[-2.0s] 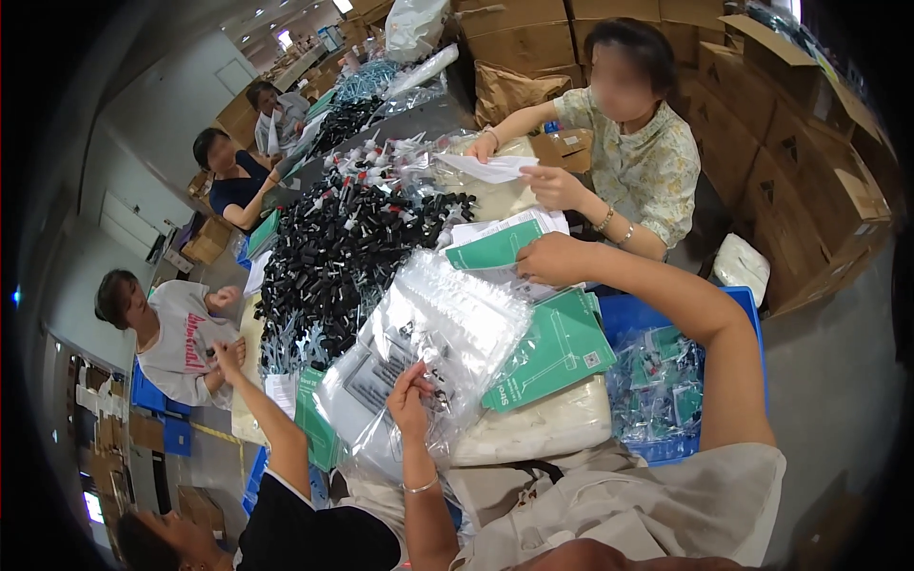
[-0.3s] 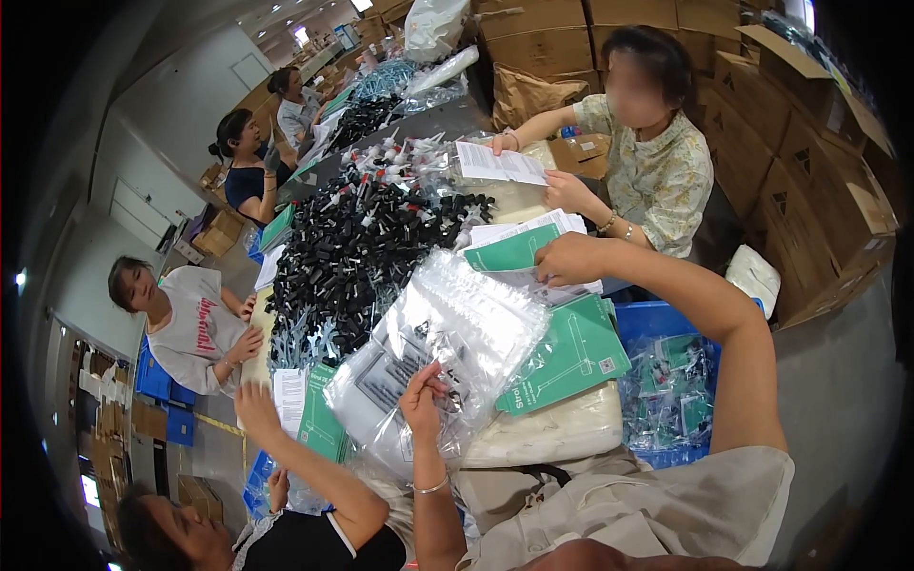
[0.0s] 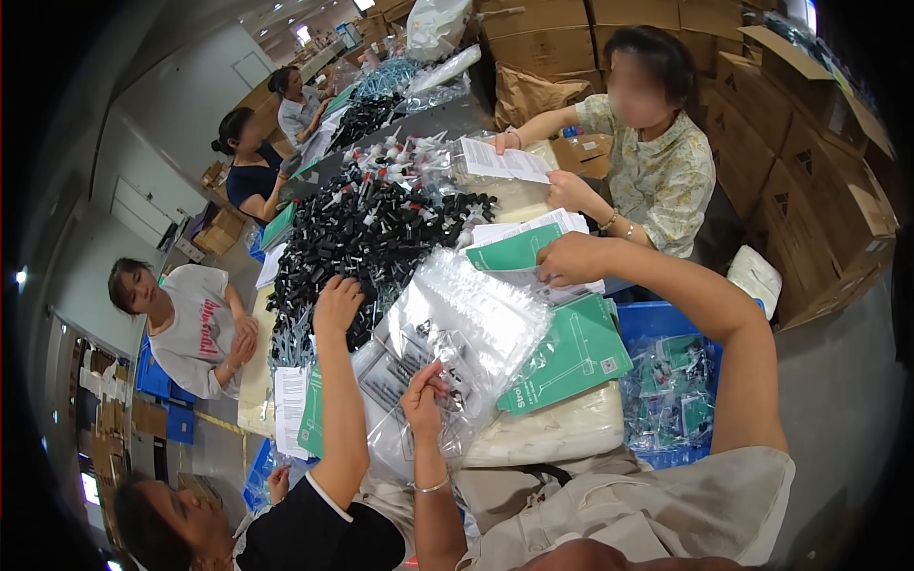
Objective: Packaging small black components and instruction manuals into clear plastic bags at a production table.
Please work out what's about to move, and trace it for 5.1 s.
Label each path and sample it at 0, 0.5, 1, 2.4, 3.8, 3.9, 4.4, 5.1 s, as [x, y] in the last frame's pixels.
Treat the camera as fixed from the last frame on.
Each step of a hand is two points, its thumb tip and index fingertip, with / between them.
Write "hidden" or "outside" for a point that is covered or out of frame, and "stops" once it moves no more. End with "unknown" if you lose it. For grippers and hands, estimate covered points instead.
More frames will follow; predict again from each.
green manual with white instruction sheet: [513, 250] [515, 254] [432, 299] [520, 371] [459, 388] [456, 365] [448, 411] [428, 436]
clear plastic bag: [410, 378] [407, 376] [408, 384] [388, 409] [407, 425] [405, 418] [426, 422] [419, 435]
left hand: [430, 387]/[437, 365] [432, 387]/[437, 363] [446, 379]/[448, 361] [425, 421]/[399, 380] [515, 407]/[520, 377] [513, 406]/[519, 376] [495, 396]/[481, 354] [479, 382]/[461, 346]
right hand: [558, 287]/[550, 282] [557, 279]/[556, 275] [514, 276]/[479, 253] [555, 328]/[540, 320] [518, 378]/[515, 387] [517, 369]/[513, 378] [511, 379]/[508, 385] [499, 385]/[494, 389]

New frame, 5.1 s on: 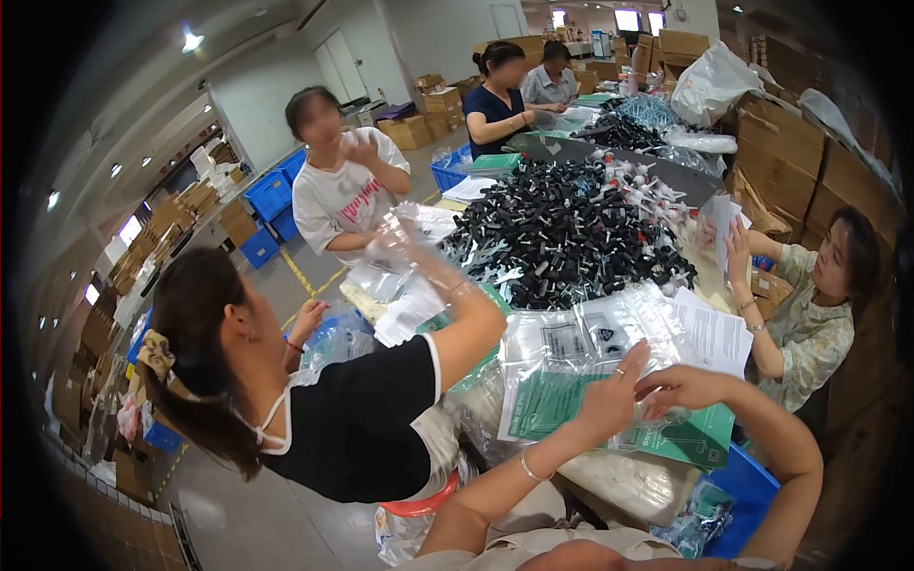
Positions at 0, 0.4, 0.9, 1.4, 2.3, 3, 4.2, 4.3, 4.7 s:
green manual with white instruction sheet: [557, 405] [546, 408] [552, 411] [550, 412] [548, 412] [550, 412] [547, 401] [547, 400] [553, 385]
handful of small black components: hidden hidden [603, 277] [607, 267] [608, 285] [625, 263] [635, 381] [636, 383] [556, 373]
left hand: [629, 390]/[645, 351] [612, 385]/[626, 352] [615, 390]/[627, 355] [613, 388]/[628, 356] [612, 387]/[625, 358] [613, 384]/[626, 356] [610, 349]/[630, 323] [625, 354]/[646, 328] [631, 353]/[647, 321]
right hand: [648, 400]/[637, 402] [622, 286]/[619, 279] [607, 295]/[598, 278] [607, 290]/[604, 263] [605, 290]/[612, 290] [615, 247]/[615, 257] [619, 361]/[620, 376] [612, 362]/[607, 372] [613, 357]/[600, 344]

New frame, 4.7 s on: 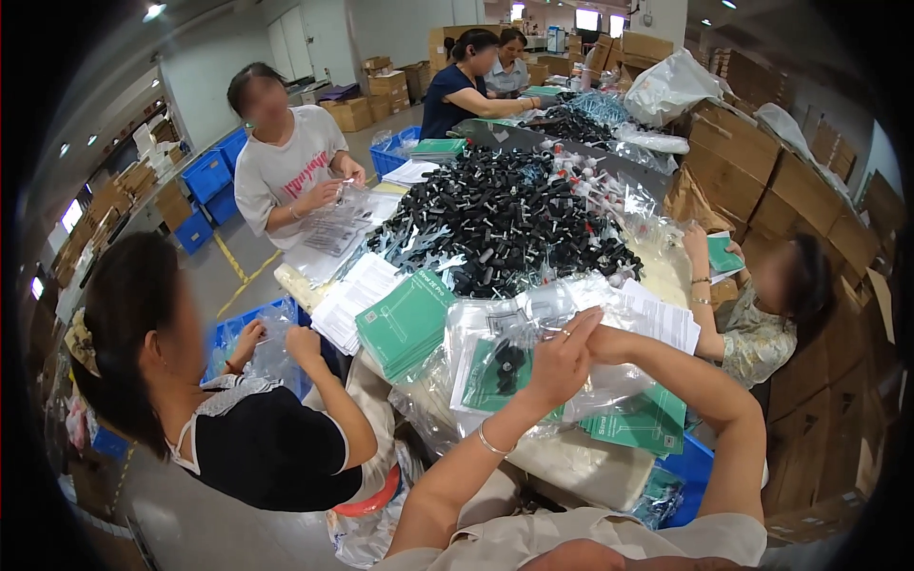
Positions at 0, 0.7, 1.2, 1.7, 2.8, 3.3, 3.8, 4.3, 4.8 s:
green manual with white instruction sheet: [504, 377] [492, 375] [492, 374] [491, 377] [524, 352] [529, 320] [526, 303] [505, 365] [500, 397]
clear plastic bag: [500, 375] [489, 370] [491, 368] [486, 372] [526, 345] [528, 314] [525, 299] [508, 357] [508, 384]
handful of small black components: [507, 365] [509, 387] [508, 383] [511, 389] [509, 375] [505, 384] [505, 385] [506, 379] [502, 387]
small metal hex key and wrench: hidden [530, 270] [516, 226] [439, 252] [617, 207] [583, 194] [576, 192] [593, 284] hidden
small white bottles with red caps: hidden hidden hidden hidden [615, 196] [593, 176] [589, 178] [581, 248] [553, 351]
left hand: [583, 345]/[601, 315] [576, 362]/[589, 335] [576, 360]/[588, 336] [575, 369]/[578, 356] [569, 363]/[583, 339] [567, 373]/[582, 346] [570, 377]/[584, 349] [566, 354]/[577, 331] [618, 366]/[622, 314]
right hand: [563, 348]/[549, 336] [530, 283]/[534, 279] [539, 230]/[537, 225] [449, 266]/[451, 265] [612, 208]/[613, 204] [589, 191]/[593, 177] [579, 191]/[590, 186] [581, 262]/[565, 260] [568, 374]/[558, 379]

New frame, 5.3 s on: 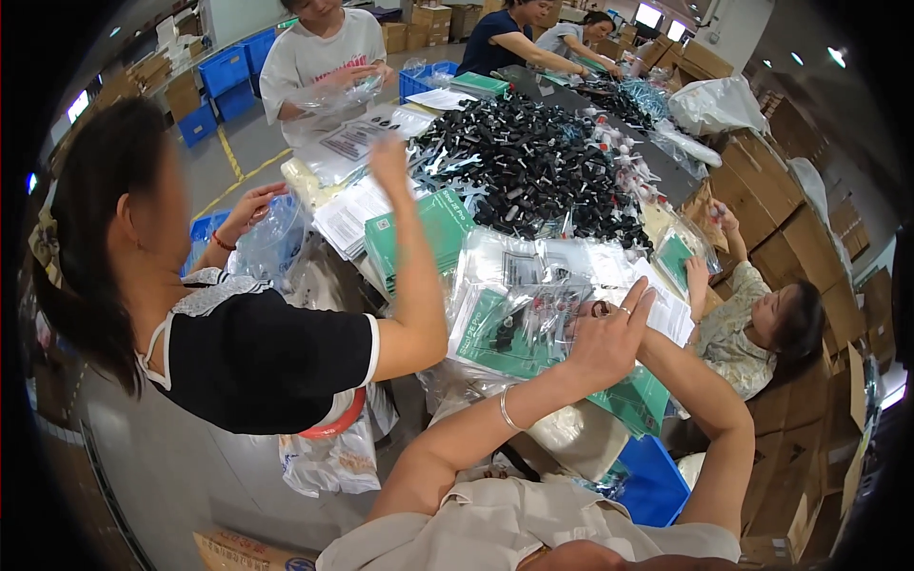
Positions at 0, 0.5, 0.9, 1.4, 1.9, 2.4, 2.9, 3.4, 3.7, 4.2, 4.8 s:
green manual with white instruction sheet: [510, 333] [501, 336] [521, 352] [741, 447] [736, 502] [602, 490] [637, 482] stops
clear plastic bag: [518, 327] [513, 330] [578, 318] [744, 436] [743, 500] [605, 487] [637, 482] stops
clear plastic bag: hidden hidden hidden hidden [626, 332] [626, 332] [595, 307] [580, 300] [570, 304] [562, 303] [555, 315]
left hand: [625, 338]/[642, 292] [615, 323]/[632, 275] [553, 242]/[591, 201] [715, 353]/[760, 337] [679, 425]/[715, 390] [577, 410]/[597, 392] [619, 335]/[599, 307] [606, 329]/[593, 314] [597, 327]/[584, 319] [599, 332]/[596, 328] [552, 313]/[554, 293]
right hand: [583, 333]/[573, 331] [603, 332]/[594, 322] [643, 323]/[640, 306] [749, 373]/[756, 362] [736, 505]/[736, 504] [597, 499]/[598, 498] [606, 482]/[603, 475] [630, 394]/[623, 387] [615, 345]/[610, 341] [599, 284]/[600, 287] [552, 300]/[562, 307]

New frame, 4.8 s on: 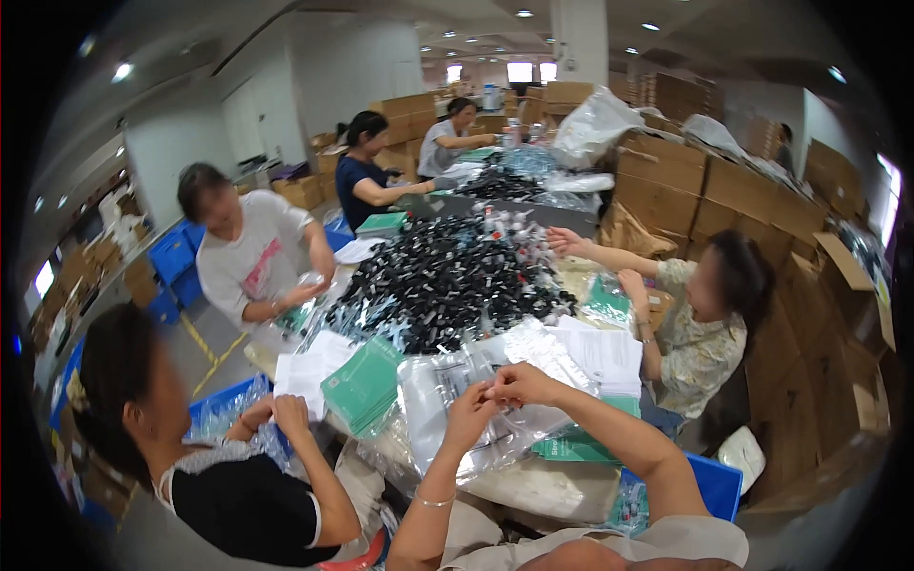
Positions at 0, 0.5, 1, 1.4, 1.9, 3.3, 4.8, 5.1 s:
green manual with white instruction sheet: [586, 435] [586, 435] [586, 435] [586, 435] [586, 435] [585, 441] [581, 352] [580, 351]
left hand: [494, 403]/[491, 386] [476, 401]/[483, 391] [454, 393]/[455, 396] [456, 400]/[464, 381] [432, 405]/[459, 373] [473, 429]/[494, 406] [475, 427]/[490, 404] [469, 422]/[484, 400]
right hand: [487, 393]/[500, 395] [476, 392]/[487, 402] [479, 388]/[488, 395] [476, 399]/[488, 414] [481, 426]/[478, 410] [623, 476]/[625, 464] [614, 386]/[612, 380] [613, 376]/[615, 371]

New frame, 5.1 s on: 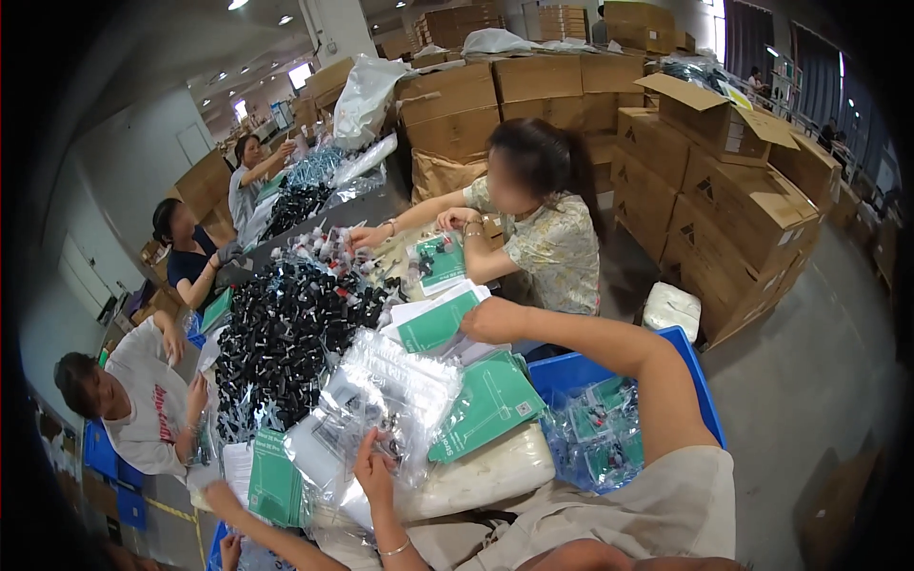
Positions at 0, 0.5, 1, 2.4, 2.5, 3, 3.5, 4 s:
clear plastic bag: [357, 435] [362, 449] [365, 479] [346, 463] [346, 454] [352, 463] stops
green manual with white instruction sheet: [438, 323] [355, 329] [353, 427] [399, 433] [378, 412] [417, 431] [387, 451] [378, 457]
left hand: [376, 454]/[374, 429] [394, 434]/[383, 417] [356, 445]/[348, 431] [414, 440]/[392, 393] [417, 440]/[394, 394] [409, 436]/[385, 393] [418, 436]/[402, 397] [427, 436]/[410, 394]
right hand: [477, 333]/[477, 328] [425, 372]/[382, 358] [411, 407]/[398, 356] [429, 404]/[437, 409] [416, 381]/[422, 389] [439, 400]/[450, 405] [427, 408]/[430, 419] [429, 418]/[426, 428]

